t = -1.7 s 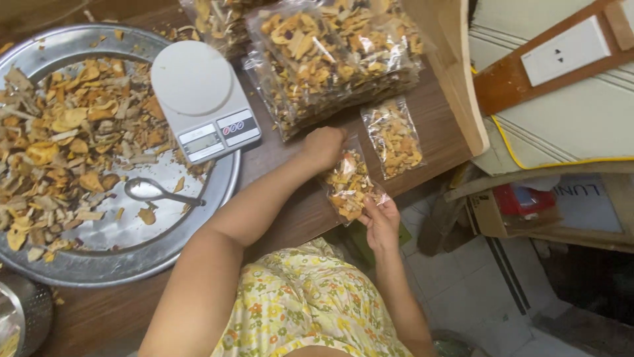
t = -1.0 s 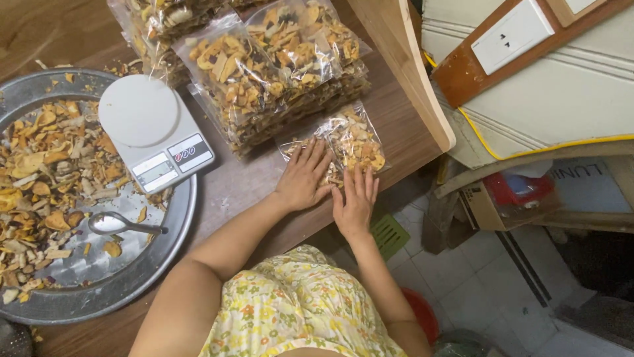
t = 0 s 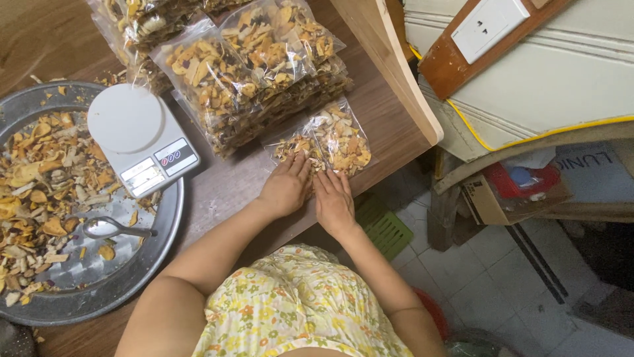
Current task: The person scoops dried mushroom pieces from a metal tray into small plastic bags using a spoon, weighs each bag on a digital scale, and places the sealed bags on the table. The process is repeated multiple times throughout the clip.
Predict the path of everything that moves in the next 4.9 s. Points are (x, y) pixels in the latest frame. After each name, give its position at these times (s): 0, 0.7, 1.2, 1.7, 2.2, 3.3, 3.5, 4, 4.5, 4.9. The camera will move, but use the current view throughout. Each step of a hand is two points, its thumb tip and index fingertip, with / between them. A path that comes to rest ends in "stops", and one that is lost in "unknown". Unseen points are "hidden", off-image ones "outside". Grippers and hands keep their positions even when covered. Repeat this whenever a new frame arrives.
filled clear bag of dried mushrooms: (296, 156) (303, 158) (310, 162) stops
metal spoon: (117, 229) (117, 229) (117, 229) (108, 251) (97, 249) (85, 230) (91, 222) (123, 219) (102, 253) (102, 251)
clear zip bag with red seal line: hidden hidden hidden hidden hidden outside (54, 341) (114, 254) (87, 312) (118, 304)
left hand: (308, 184)/(307, 160) (296, 183)/(296, 163) (115, 284)/(116, 278) outside outside outside (39, 299)/(47, 307) (92, 254)/(105, 258) (86, 292)/(93, 302) (120, 275)/(129, 282)
right hand: (316, 193)/(315, 175) (316, 190)/(311, 173) (193, 240)/(182, 225) (130, 249)/(122, 241) (106, 239)/(110, 237) (101, 214)/(98, 211) (111, 206)/(108, 201) (145, 207)/(143, 203) (134, 271)/(129, 260) (141, 276)/(140, 274)

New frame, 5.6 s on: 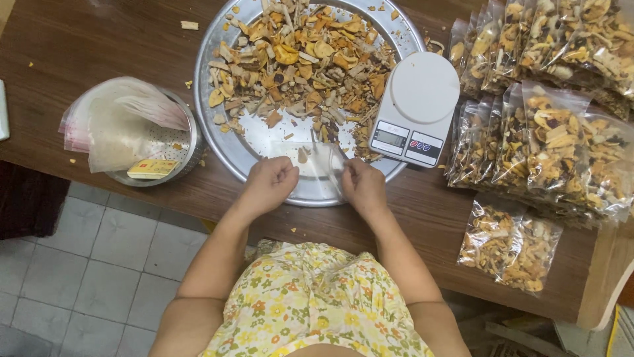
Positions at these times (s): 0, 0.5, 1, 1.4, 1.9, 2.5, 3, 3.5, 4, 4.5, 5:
metal spoon: (337, 149) (337, 149) (337, 149) (340, 154) (336, 142) (303, 155) (301, 156) (323, 106) (305, 135) (345, 134) (343, 105)
clear zip bag with red seal line: (309, 167) (310, 193) (303, 186) (277, 180) (268, 178) (269, 175) (263, 161) (264, 157) (278, 152) (256, 147) (265, 155)
left hand: (297, 173)/(288, 185) (324, 213)/(324, 150) (306, 202)/(304, 145) (295, 195)/(282, 139) (300, 186)/(281, 133) (306, 174)/(268, 123) (280, 166)/(233, 118) (284, 165)/(241, 116) (302, 153)/(254, 102) (278, 157)/(215, 108) (286, 164)/(235, 110)
right hand: (344, 174)/(342, 168) (323, 185)/(319, 176) (333, 174)/(340, 169) (345, 181)/(354, 164) (353, 148)/(352, 141) (325, 183)/(318, 173) (330, 144)/(327, 143) (353, 108)/(351, 103) (331, 147)/(323, 138) (372, 133)/(367, 134) (354, 105)/(355, 109)

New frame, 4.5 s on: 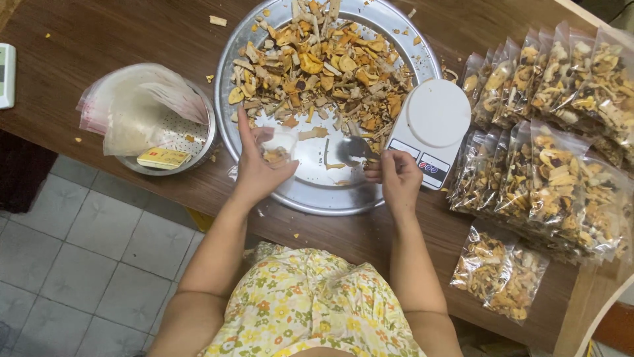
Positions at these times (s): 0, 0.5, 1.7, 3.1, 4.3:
metal spoon: (365, 153) (363, 124) (338, 173) (332, 146) (369, 127)
clear zip bag with red seal line: (275, 155) (284, 164) (273, 162) (298, 154) (293, 157)
left hand: (295, 166)/(241, 112) (302, 175)/(261, 116) (289, 167)/(220, 110) (315, 165)/(270, 116) (311, 167)/(264, 119)
right hand: (388, 155)/(382, 155) (371, 125)/(372, 129) (364, 160)/(360, 170) (348, 169)/(346, 164) (390, 130)/(387, 127)

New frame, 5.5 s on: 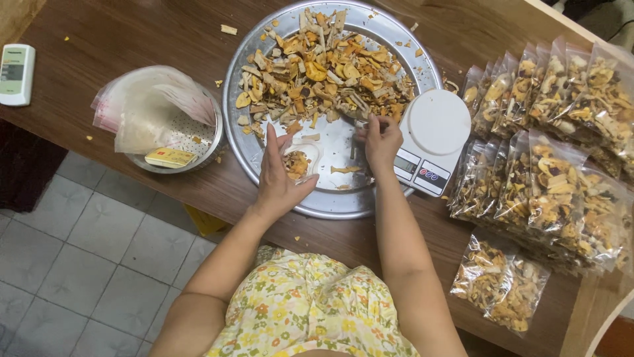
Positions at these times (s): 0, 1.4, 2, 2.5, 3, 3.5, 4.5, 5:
metal spoon: (361, 115) (337, 147) (342, 117) (328, 151) (327, 153) (342, 114) (314, 168) (323, 169)
clear zip bag with red seal line: (297, 163) (295, 161) (296, 160) (300, 162) (294, 165) (291, 161) (303, 165) (311, 169)
left hand: (314, 175)/(267, 126) (313, 174)/(262, 127) (313, 171)/(265, 125) (316, 173)/(268, 126) (310, 174)/(259, 133) (309, 172)/(253, 131) (319, 174)/(274, 132) (323, 175)/(283, 129)
right hand: (375, 115)/(373, 121) (357, 130)/(354, 139) (382, 120)/(378, 120) (346, 173)/(345, 169) (348, 134)/(345, 143) (363, 114)/(358, 114) (316, 180)/(314, 174) (333, 178)/(329, 175)

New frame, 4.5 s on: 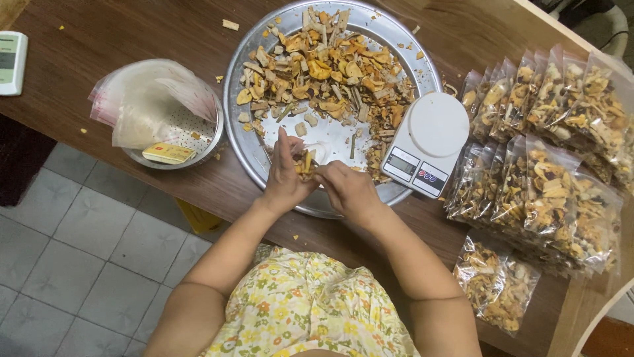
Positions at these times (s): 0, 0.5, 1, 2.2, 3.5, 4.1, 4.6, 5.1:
metal spoon: (317, 167) (327, 168) (337, 162) (328, 166) stops
clear zip bag with red seal line: (305, 164) (313, 167) (292, 147) (427, 119) (438, 131) (343, 193) (339, 205) (329, 201)
left hand: (320, 173)/(277, 130) (324, 173)/(287, 126) (310, 150)/(243, 102) (320, 168)/(279, 117) (317, 168)/(289, 125) (342, 199)/(347, 176) (330, 210)/(331, 202) (323, 199)/(326, 193)
right hand: (319, 178)/(317, 172) (336, 176)/(333, 173) (357, 166)/(352, 164) (470, 138)/(463, 142) (469, 157)/(471, 162) (386, 172)/(389, 167) (372, 192)/(365, 187) (373, 175)/(372, 172)

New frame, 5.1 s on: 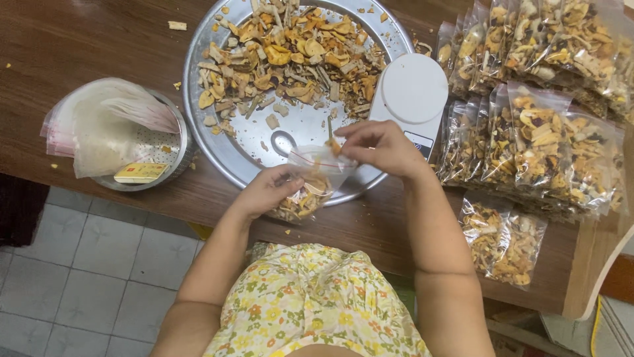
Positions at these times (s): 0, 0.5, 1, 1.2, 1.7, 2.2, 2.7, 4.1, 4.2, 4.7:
clear zip bag with red seal line: (309, 186) (297, 182) (296, 187) (302, 195) (290, 172) (307, 175) (309, 167) (309, 189) (311, 187) (323, 204)
left hand: (302, 186)/(304, 178) (295, 166)/(300, 155) (295, 166)/(302, 166) (307, 179)/(307, 175) (257, 141)/(268, 140) (269, 174)/(283, 160) (278, 166)/(292, 157) (276, 170)/(293, 167) (277, 172)/(293, 170) (295, 187)/(307, 186)
right hand: (345, 153)/(345, 150) (325, 163)/(325, 156) (319, 178)/(324, 166) (315, 179)/(322, 171) (311, 210)/(314, 167) (328, 186)/(334, 156) (326, 181)/(335, 157) (339, 176)/(342, 174) (344, 175)/(345, 175) (348, 214)/(350, 194)

